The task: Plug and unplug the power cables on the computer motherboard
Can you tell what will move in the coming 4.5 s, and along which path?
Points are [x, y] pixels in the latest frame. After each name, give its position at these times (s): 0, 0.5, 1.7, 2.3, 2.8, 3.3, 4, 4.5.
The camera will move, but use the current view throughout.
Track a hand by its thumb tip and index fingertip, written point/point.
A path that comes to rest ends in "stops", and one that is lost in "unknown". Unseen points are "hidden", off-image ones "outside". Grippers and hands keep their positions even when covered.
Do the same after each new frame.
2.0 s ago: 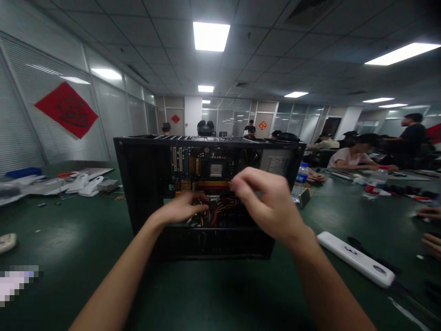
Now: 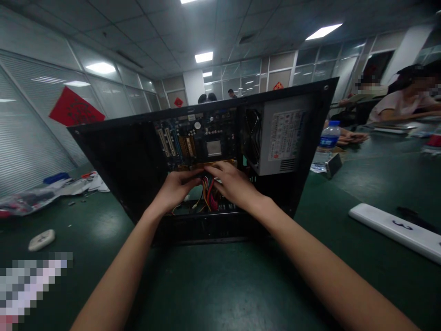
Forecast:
left hand: [202, 179]/[205, 170] [200, 185]/[203, 177] [206, 183]/[212, 183] stops
right hand: [216, 179]/[204, 170] [225, 182]/[224, 183] [223, 185]/[224, 184] [224, 184]/[225, 185] [222, 181]/[222, 181] [223, 180]/[222, 181] [225, 180]/[223, 181] [227, 180]/[224, 181]

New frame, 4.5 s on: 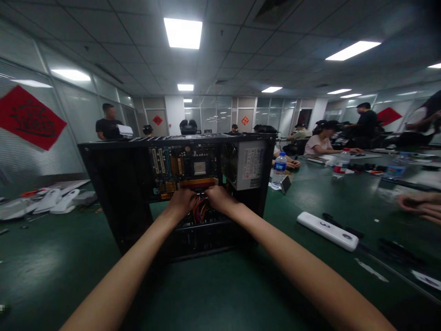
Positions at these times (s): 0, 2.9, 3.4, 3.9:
black open computer case: [187, 197] [121, 209] [109, 220] [111, 218]
right hand: [211, 197]/[208, 198] [182, 216]/[183, 209] [173, 221]/[168, 217] [178, 216]/[178, 234]

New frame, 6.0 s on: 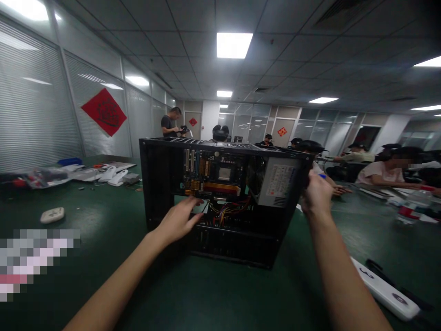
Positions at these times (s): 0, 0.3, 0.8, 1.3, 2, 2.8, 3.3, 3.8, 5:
multicolored power cable bundle with connector: [222, 213] [222, 213] [211, 208] [216, 204] [219, 206] [216, 209] [220, 210] [220, 209] [215, 207]
left hand: [202, 215]/[204, 207] [207, 217]/[212, 214] [210, 202]/[213, 201] [214, 198]/[217, 190] [217, 202]/[221, 192] [213, 202]/[219, 198] [215, 200]/[216, 201] stops

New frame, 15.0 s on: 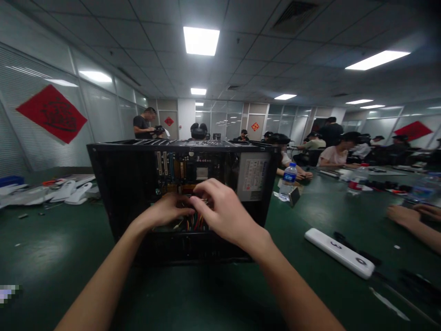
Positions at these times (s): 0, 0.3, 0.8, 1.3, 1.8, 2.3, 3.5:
multicolored power cable bundle with connector: [196, 217] [200, 213] [207, 215] [212, 212] [212, 209] [206, 210] [204, 215]
left hand: [195, 210]/[196, 209] [203, 203]/[204, 200] [193, 222]/[199, 214] [198, 219]/[201, 217] [200, 207]/[206, 200] [201, 207]/[208, 196] [198, 205]/[201, 204]
right hand: [197, 200]/[197, 196] [203, 201]/[200, 197] [212, 208]/[210, 205] [217, 201]/[214, 197] [219, 195]/[213, 192] [214, 203]/[201, 197] [218, 212]/[211, 210]

